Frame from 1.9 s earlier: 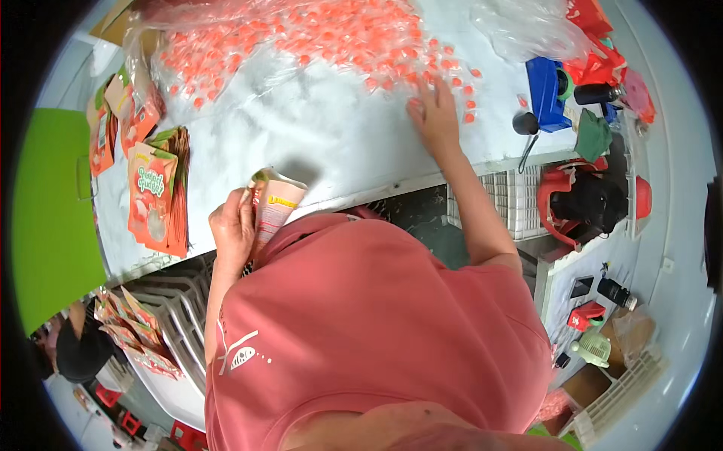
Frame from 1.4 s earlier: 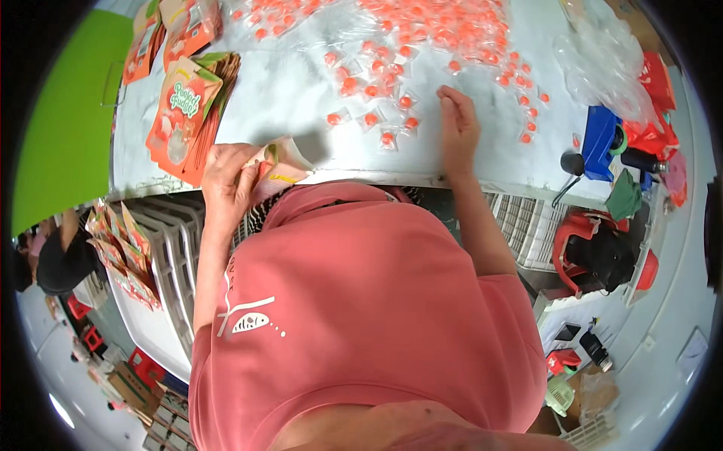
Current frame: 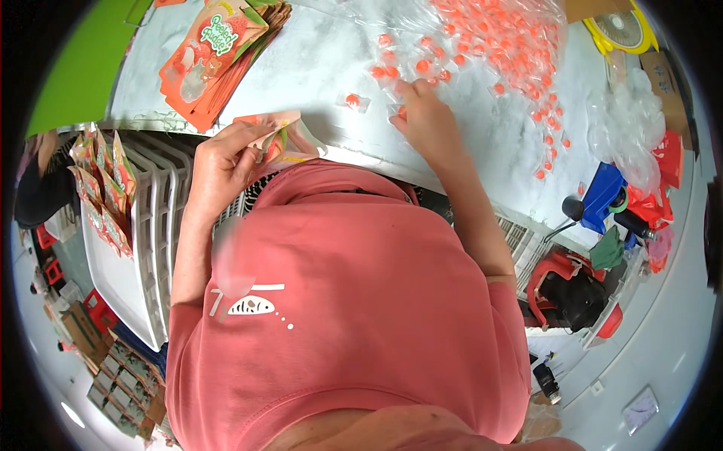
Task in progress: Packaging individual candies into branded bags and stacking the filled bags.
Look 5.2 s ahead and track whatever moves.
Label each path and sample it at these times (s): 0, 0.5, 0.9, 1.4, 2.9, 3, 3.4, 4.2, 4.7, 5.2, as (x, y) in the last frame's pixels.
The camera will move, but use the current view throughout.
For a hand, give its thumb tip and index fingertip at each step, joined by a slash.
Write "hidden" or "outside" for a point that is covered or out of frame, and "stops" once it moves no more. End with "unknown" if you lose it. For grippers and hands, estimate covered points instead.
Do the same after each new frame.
orange Peeled Fudge pouch: (282, 141) (270, 142) (266, 147) (253, 155) (265, 153) stops
handful of wrapped orange candies: (427, 73) (425, 68) (425, 68) (425, 68) (425, 79) (426, 80) (429, 115) (355, 106) stops
handful of wrapped orange candies: hidden (349, 82) (337, 88) (304, 80) stops
left hand: (251, 146)/(268, 126) (241, 150)/(255, 129) (239, 158)/(252, 134) (223, 166)/(237, 142) (238, 144)/(243, 132) (239, 144)/(243, 132) (241, 143)/(244, 132) (237, 146)/(243, 136) stops
right hand: (397, 116)/(400, 85) (374, 81)/(371, 56) (337, 72)/(338, 48) (384, 61)/(378, 50) (418, 113)/(424, 93) (422, 106)/(427, 86) (427, 126)/(438, 104) (327, 120)/(324, 96) (397, 85)/(405, 64) (367, 68)/(377, 42)

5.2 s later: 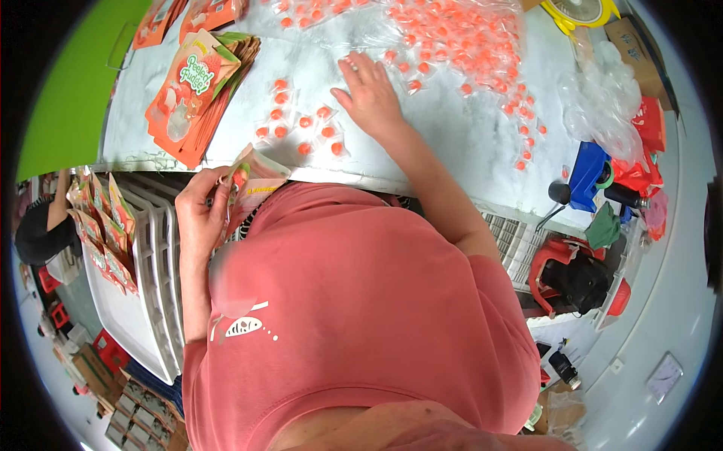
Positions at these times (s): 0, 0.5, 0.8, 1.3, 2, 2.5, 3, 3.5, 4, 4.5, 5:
orange Peeled Fudge pouch: (251, 184) (253, 182) (254, 181) (252, 181) (235, 186) (243, 187) (249, 176) (273, 159) (273, 150) (274, 148) (266, 150)
handful of wrapped orange candies: (322, 131) (322, 131) (322, 131) (324, 119) (309, 124) (304, 123) (314, 105) (254, 78) (240, 70) (250, 90) (219, 115)
left hand: (224, 182)/(226, 171) (225, 180)/(227, 169) (226, 180)/(228, 168) (227, 181)/(227, 169) (214, 188)/(211, 174) (229, 184)/(226, 171) (235, 176)/(232, 158) (264, 138)/(262, 124) (268, 128)/(265, 116) (269, 131)/(266, 117) (262, 133)/(262, 116)
right hand: (336, 89)/(342, 63) (384, 75)/(388, 56) (374, 90)/(377, 69) (339, 119)/(344, 81) (321, 140)/(326, 84) (312, 135)/(308, 113) (321, 99)/(324, 96) (291, 55)/(288, 49) (302, 67)/(297, 66) (301, 80)/(301, 91) (291, 76)/(277, 69)

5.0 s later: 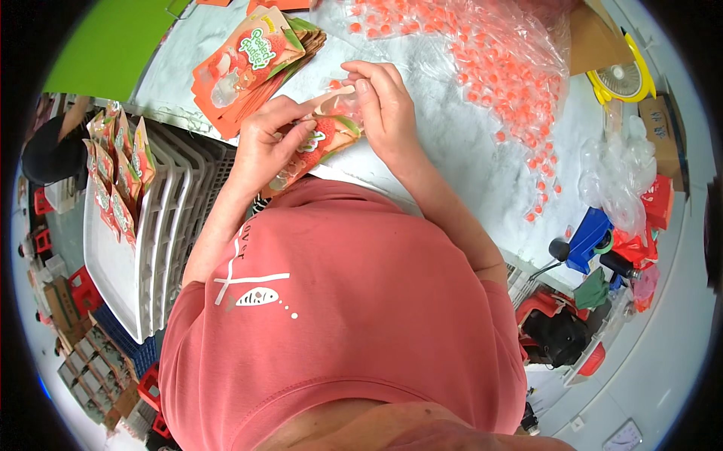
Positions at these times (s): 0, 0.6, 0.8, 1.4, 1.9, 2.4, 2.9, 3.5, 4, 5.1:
orange Peeled Fudge pouch: (313, 143) (310, 152) (306, 128) (240, 135) (240, 133) (243, 129) (246, 133) (250, 133) (295, 136) (315, 129)
handful of wrapped orange candies: (336, 86) (336, 86) (336, 86) (312, 119) (358, 107) (359, 115) (344, 131) (337, 134) (350, 102) (351, 90)
left hand: (313, 126)/(318, 110) (314, 131)/(318, 118) (279, 127)/(282, 112) (214, 147)/(211, 132) (215, 146)/(214, 131) (218, 141)/(216, 127) (221, 144)/(219, 128) (225, 143)/(223, 127) (284, 128)/(285, 114) (309, 117)/(312, 103)
right hand: (358, 83)/(346, 72) (329, 86)/(315, 70) (384, 70)/(382, 47) (309, 141)/(303, 96) (294, 117)/(282, 102) (313, 130)/(307, 111) (333, 157)/(327, 103) (342, 147)/(339, 133) (345, 106)/(346, 89) (362, 62)/(357, 60)

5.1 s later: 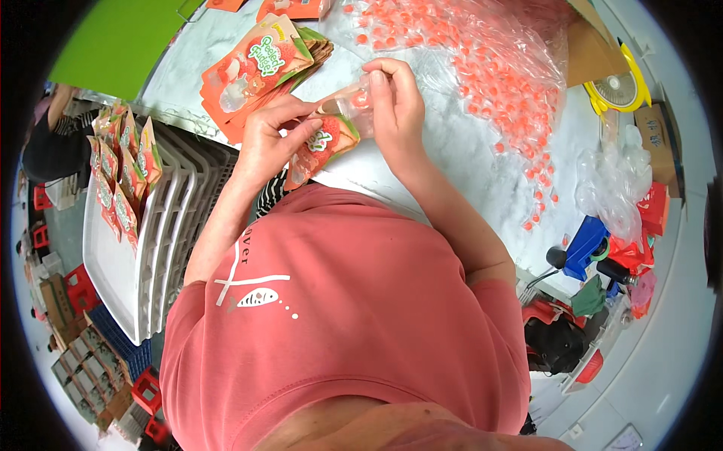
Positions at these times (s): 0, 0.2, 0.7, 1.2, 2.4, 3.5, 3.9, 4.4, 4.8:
orange Peeled Fudge pouch: (323, 136) (319, 136) (322, 137) (321, 138) (296, 125) (331, 158) (333, 154) (338, 159) (339, 157)
handful of wrapped orange candies: (360, 100) (343, 110) (347, 107) hidden hidden hidden hidden hidden hidden
left hand: (317, 125)/(320, 111) (315, 124)/(317, 110) (316, 126)/(318, 111) (318, 122)/(320, 107) (275, 126)/(273, 111) (321, 127)/(333, 122) (322, 131)/(334, 125) (327, 144)/(340, 139) (325, 140)/(339, 133)
right hand: (371, 74)/(366, 71) (363, 90)/(357, 82) (368, 91)/(357, 77) (340, 93)/(334, 67) (375, 74)/(367, 77) (353, 161)/(340, 151) (344, 183)/(346, 158) (348, 190)/(352, 166) (352, 194)/(358, 171)

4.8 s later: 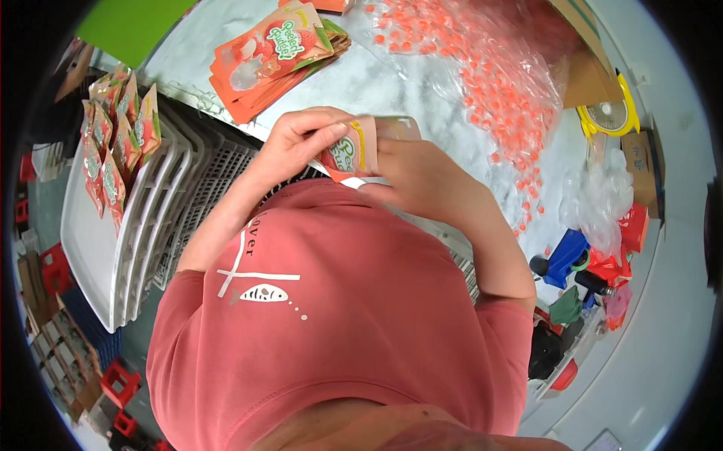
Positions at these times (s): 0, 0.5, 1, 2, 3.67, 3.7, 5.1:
orange Peeled Fudge pouch: (354, 148) (350, 130) (357, 152) (353, 151) (367, 129) (364, 128) (82, 220)
left hand: (342, 129)/(355, 125) (325, 113)/(333, 112) (340, 130)/(344, 127) (350, 129)/(355, 125) (323, 134)/(328, 134) (321, 132)/(325, 133) (59, 225)/(61, 216)
right hand: (364, 185)/(371, 163) (383, 150)/(389, 129) (390, 139)/(399, 122) (389, 144)/(395, 139) (421, 112)/(411, 105) (422, 110)/(412, 104) (293, 149)/(286, 146)

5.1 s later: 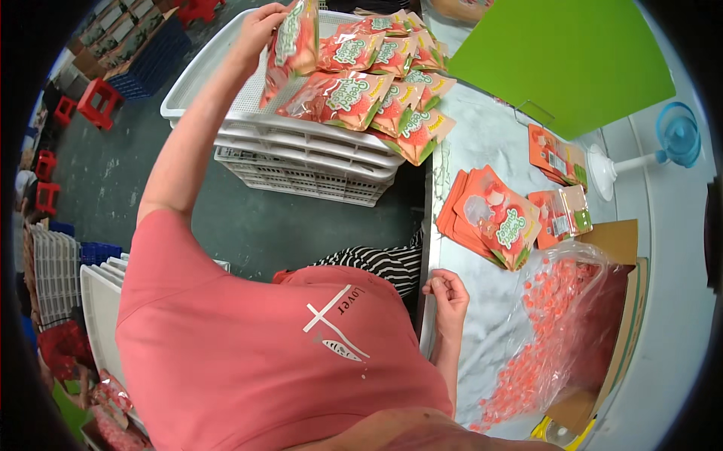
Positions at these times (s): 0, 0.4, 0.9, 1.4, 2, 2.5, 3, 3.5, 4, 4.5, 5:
orange Peeled Fudge pouch: (293, 47) (348, 76) (354, 73) (356, 74) (343, 59) (392, 79) stops
orange Peeled Fudge pouch: (498, 220) (498, 220) (498, 220) (501, 220) (501, 227) (497, 255) (467, 302) (460, 331) (459, 342) (448, 355) (462, 335)
orange Peeled Fudge pouch: hidden hidden hidden hidden hidden hidden (484, 288) (486, 279) (500, 232) stops
left hand: (291, 17)/(301, 17) (339, 58)/(339, 46) (352, 60)/(344, 45) (353, 61)/(344, 49) (331, 35)/(327, 23) (438, 225)/(462, 217) (445, 283)/(457, 273) (477, 241)/(478, 237) (464, 339)/(466, 333) (456, 353)/(449, 354) (447, 365)/(442, 361)
right hand: (435, 280)/(433, 272) (440, 276)/(437, 271) (484, 264)/(483, 258) (514, 244)/(532, 240) (524, 259)/(524, 262) (514, 290)/(515, 288) (480, 338)/(481, 340) (464, 367)/(465, 363) (453, 361)/(453, 366) (456, 366)/(452, 373) (440, 367)/(441, 363)

